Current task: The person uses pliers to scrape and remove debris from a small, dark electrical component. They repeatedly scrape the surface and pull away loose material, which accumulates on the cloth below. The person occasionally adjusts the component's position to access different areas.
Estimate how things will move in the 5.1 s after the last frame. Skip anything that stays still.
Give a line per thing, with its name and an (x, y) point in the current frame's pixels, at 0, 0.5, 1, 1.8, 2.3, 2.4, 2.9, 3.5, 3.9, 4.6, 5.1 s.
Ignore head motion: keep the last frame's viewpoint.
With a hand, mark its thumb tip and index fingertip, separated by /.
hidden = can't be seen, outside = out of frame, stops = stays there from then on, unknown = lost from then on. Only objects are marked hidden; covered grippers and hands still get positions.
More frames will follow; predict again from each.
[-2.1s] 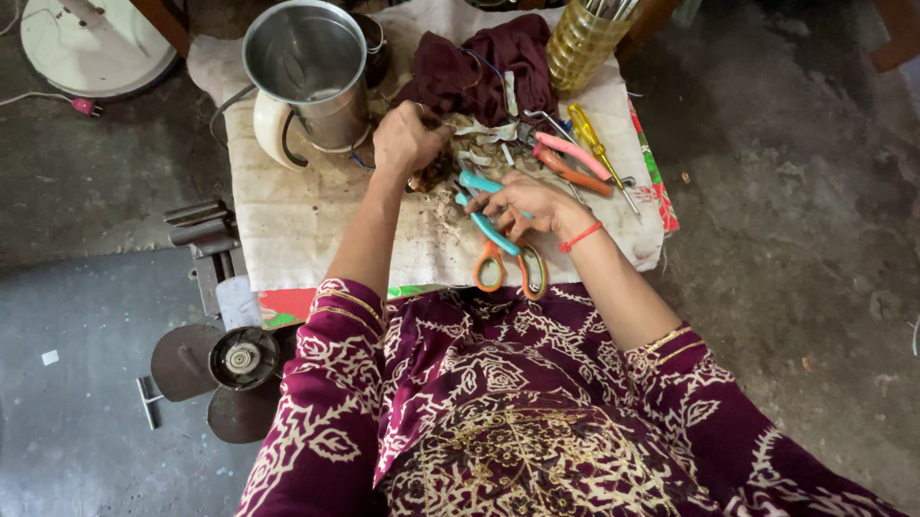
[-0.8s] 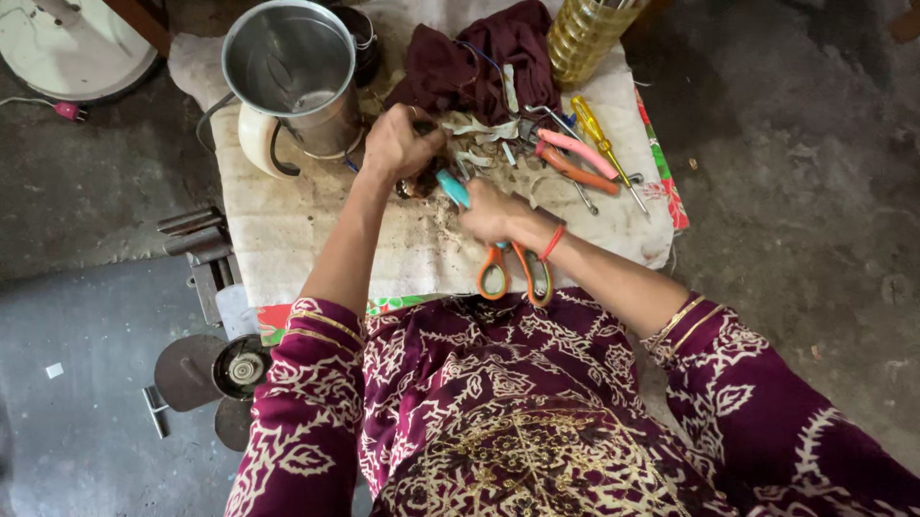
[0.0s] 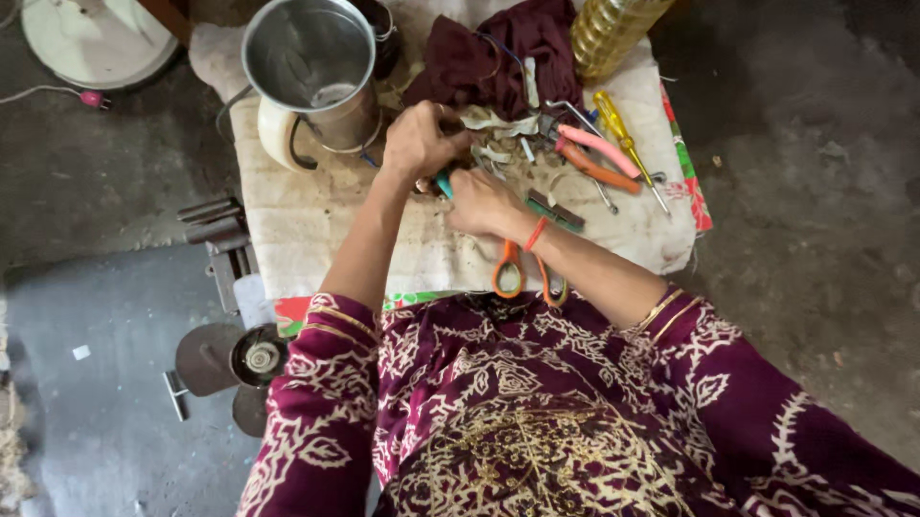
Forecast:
dark round motor stator: (443, 152) (438, 154) (437, 153) (440, 154) (436, 157) (437, 156) (436, 162) (442, 158) (421, 141) (436, 132) (432, 138)
teal-handled pliers: (447, 185) (476, 204) (543, 199) stops
loose coil of copper wire: hidden hidden hidden hidden hidden hidden (393, 204) (405, 203) (439, 206) (438, 193) (443, 202)
left hand: (470, 141)/(456, 121) (463, 130)/(451, 117) (459, 119)/(435, 114) (466, 135)/(441, 120) (429, 139)/(414, 121) (423, 164)/(401, 128) (434, 230)/(440, 224) (446, 232)/(427, 208) (465, 244)/(463, 233) (474, 115)/(444, 78) (466, 148)/(444, 114)
right hand: (460, 211)/(466, 197) (488, 232)/(489, 227) (537, 172)/(546, 150) (440, 211)/(427, 171) (435, 184)/(435, 165) (439, 178)/(439, 151) (469, 159)/(453, 131) (446, 191)/(447, 130) (442, 165)/(415, 111) (449, 175)/(471, 156) (446, 174)/(458, 181)

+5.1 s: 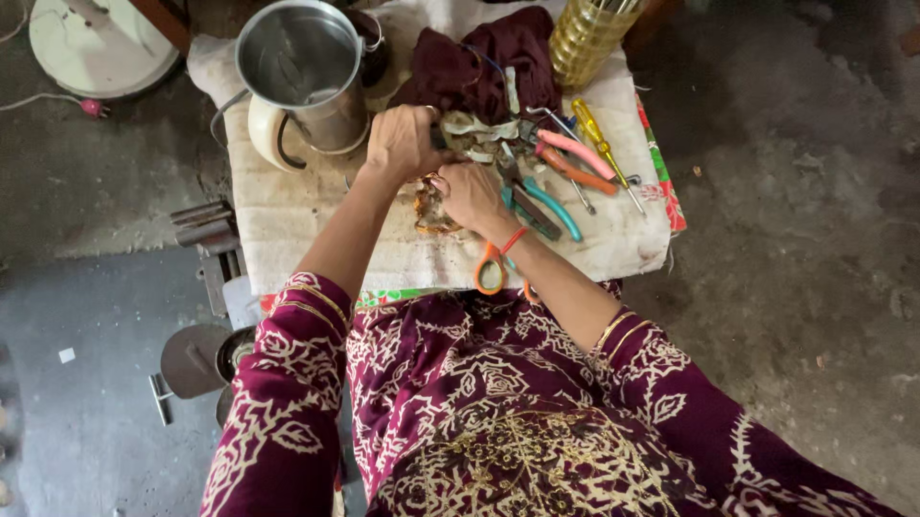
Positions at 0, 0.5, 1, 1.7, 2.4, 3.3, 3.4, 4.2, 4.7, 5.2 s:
dark round motor stator: (421, 148) (425, 153) (408, 163) (411, 160) stops
teal-handled pliers: (525, 194) (525, 194) (525, 194) (525, 194) (525, 194) (503, 202) (509, 202) (457, 202) (521, 159) (463, 215)
loose coil of copper wire: (433, 210) (449, 217) (450, 217) (433, 205) stops
left hand: (454, 157)/(432, 124) (456, 138)/(432, 116) (432, 129)/(394, 135) (430, 125)/(394, 123) (435, 130)/(404, 120) (426, 128)/(395, 124) (423, 125)/(391, 123) (428, 127)/(396, 128) (430, 125)/(393, 129) (430, 122)/(400, 121)
right hand: (436, 182)/(448, 189) (439, 174)/(464, 191) (470, 181)/(471, 179) (425, 207)/(440, 174) (455, 228)/(451, 219) (482, 239)/(528, 209) (498, 239)/(528, 215) (501, 232)/(491, 203) (539, 212)/(545, 169) (492, 242)/(496, 236)

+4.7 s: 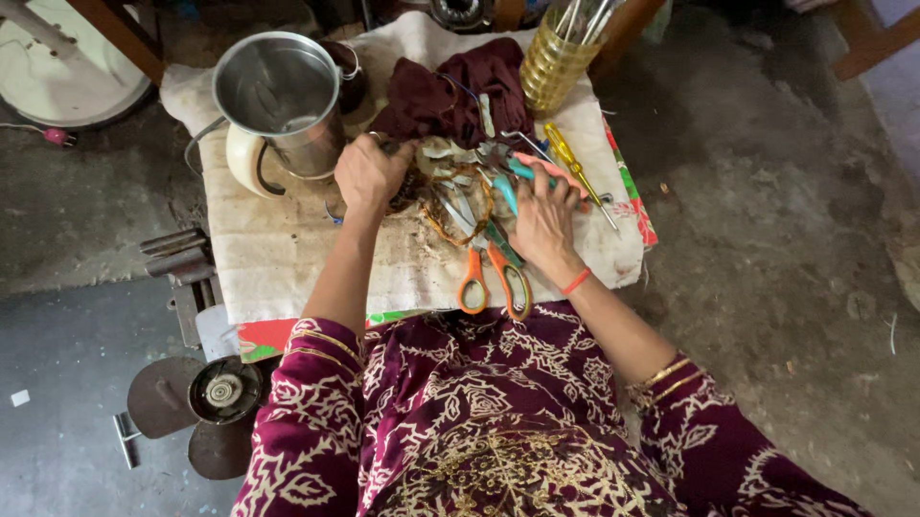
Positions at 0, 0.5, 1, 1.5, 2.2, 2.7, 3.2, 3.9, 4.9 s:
teal-handled pliers: (509, 178) (457, 231) (502, 218) (454, 205) (442, 202) (437, 204) (451, 213) (456, 210) (442, 201)
left hand: (414, 141)/(377, 144) (414, 138)/(384, 137) (408, 141)/(371, 143) (414, 139)/(379, 138) (418, 143)/(389, 139) (415, 142)/(387, 139) (420, 144)/(397, 143) (405, 153)/(393, 146) (409, 144)/(389, 140)
right hand: (522, 226)/(527, 185) (476, 256)/(480, 250) (504, 243)/(491, 239) (486, 236)/(474, 216) (474, 236)/(476, 221) (459, 236)/(469, 226) (486, 239)/(469, 220) (485, 228)/(489, 222) (480, 227)/(476, 207)

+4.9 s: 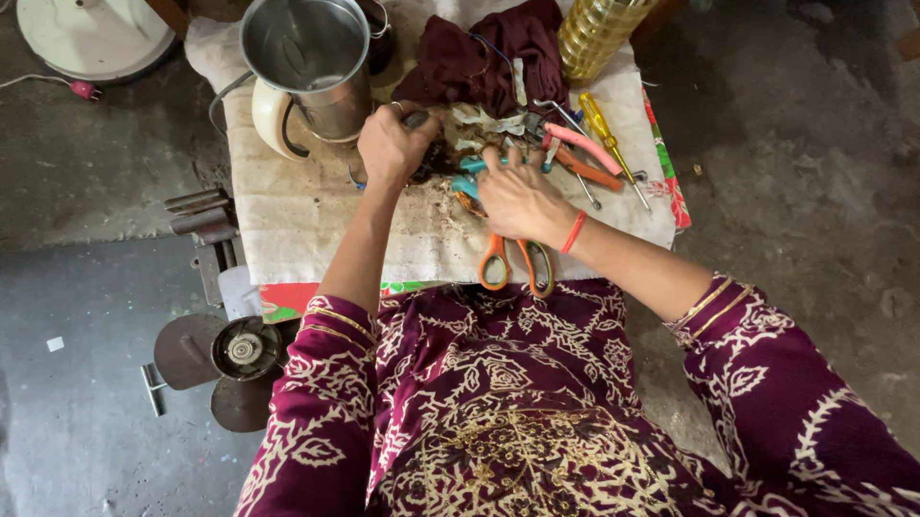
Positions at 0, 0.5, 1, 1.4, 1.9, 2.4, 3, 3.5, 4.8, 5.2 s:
left hand: (438, 116)/(418, 112) (437, 114)/(414, 110) (439, 113)/(414, 111) (438, 111)/(413, 112) (438, 114)/(408, 113) (440, 116)/(406, 114) (440, 120)/(416, 114) (445, 119)/(418, 119) (437, 135)/(419, 122) (445, 132)/(424, 120)
right hand: (507, 206)/(505, 185) (503, 222)/(501, 206) (477, 209)/(491, 189) (497, 223)/(507, 208) (511, 220)/(510, 201) (511, 231)/(507, 224) (512, 238)/(512, 225) (502, 219)/(507, 215) (513, 223)/(503, 200) (496, 225)/(492, 194)

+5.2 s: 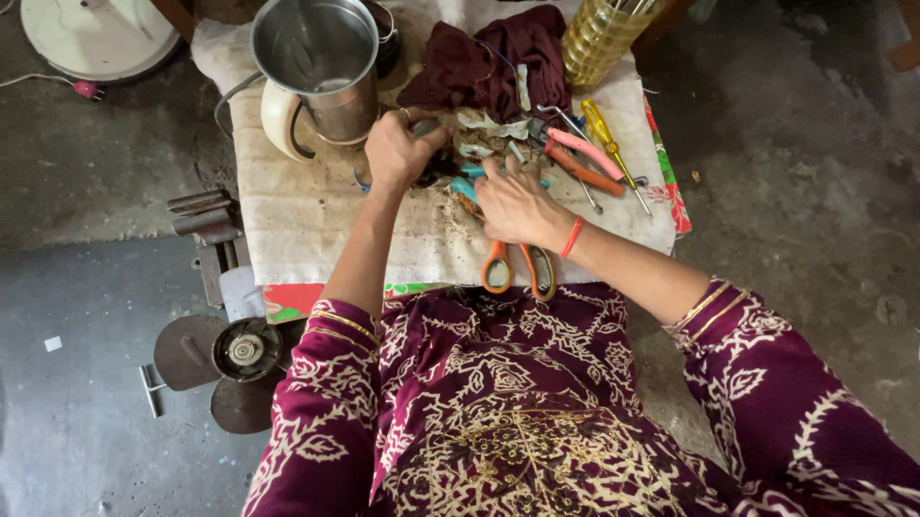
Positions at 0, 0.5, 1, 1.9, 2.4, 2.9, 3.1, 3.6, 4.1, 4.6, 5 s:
teal-handled pliers: (470, 180) (469, 183) (471, 181) (486, 189) (480, 199) (469, 175) (462, 175) (452, 168) (479, 174) (461, 177) (477, 189)
left hand: (450, 130)/(429, 118) (447, 126)/(430, 117) (450, 128)/(431, 118) (447, 134)/(430, 122) (430, 134)/(432, 123) (449, 129)/(432, 117) (449, 130)/(432, 118) (454, 131)/(439, 118) (453, 129)/(439, 119) (451, 128)/(435, 114) (455, 136)/(442, 115)
right hand: (499, 223)/(496, 192) (505, 225)/(505, 207) (502, 221)/(501, 200) (506, 210)/(507, 202) (507, 219)/(508, 219) (501, 206)/(502, 192) (493, 195)/(498, 189) (490, 183)/(490, 175) (515, 193)/(520, 183) (490, 201)/(495, 195) (494, 215)/(504, 210)

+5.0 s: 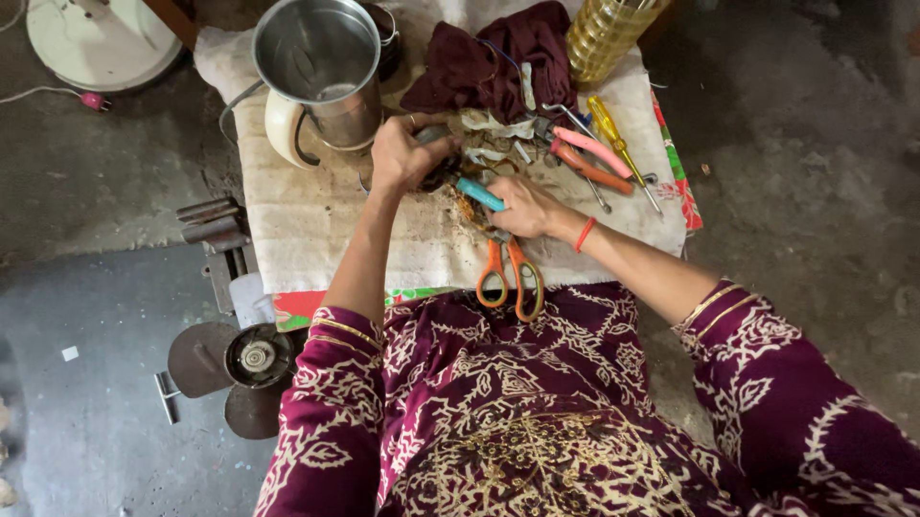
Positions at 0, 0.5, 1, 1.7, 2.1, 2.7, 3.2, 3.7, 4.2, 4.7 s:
teal-handled pliers: (479, 194) (473, 196) (476, 191) (471, 180) (479, 182) (471, 163) (451, 167) (504, 162) (481, 175) (471, 181)
left hand: (455, 141)/(442, 121) (450, 145)/(446, 125) (446, 146)/(443, 130) (451, 130)/(436, 116) (454, 128)/(438, 115) (453, 122)/(434, 114) (451, 127)/(435, 115) (454, 121)/(435, 114) (473, 127)/(438, 114) (445, 133)/(433, 125)
right hand: (497, 219)/(507, 214) (493, 219)/(503, 209) (488, 225)/(490, 226) (500, 206)/(499, 199) (488, 214)/(476, 212) (507, 186)/(511, 180) (488, 189)/(487, 179) (460, 190)/(476, 170) (496, 191)/(496, 193) (495, 208)/(487, 209)

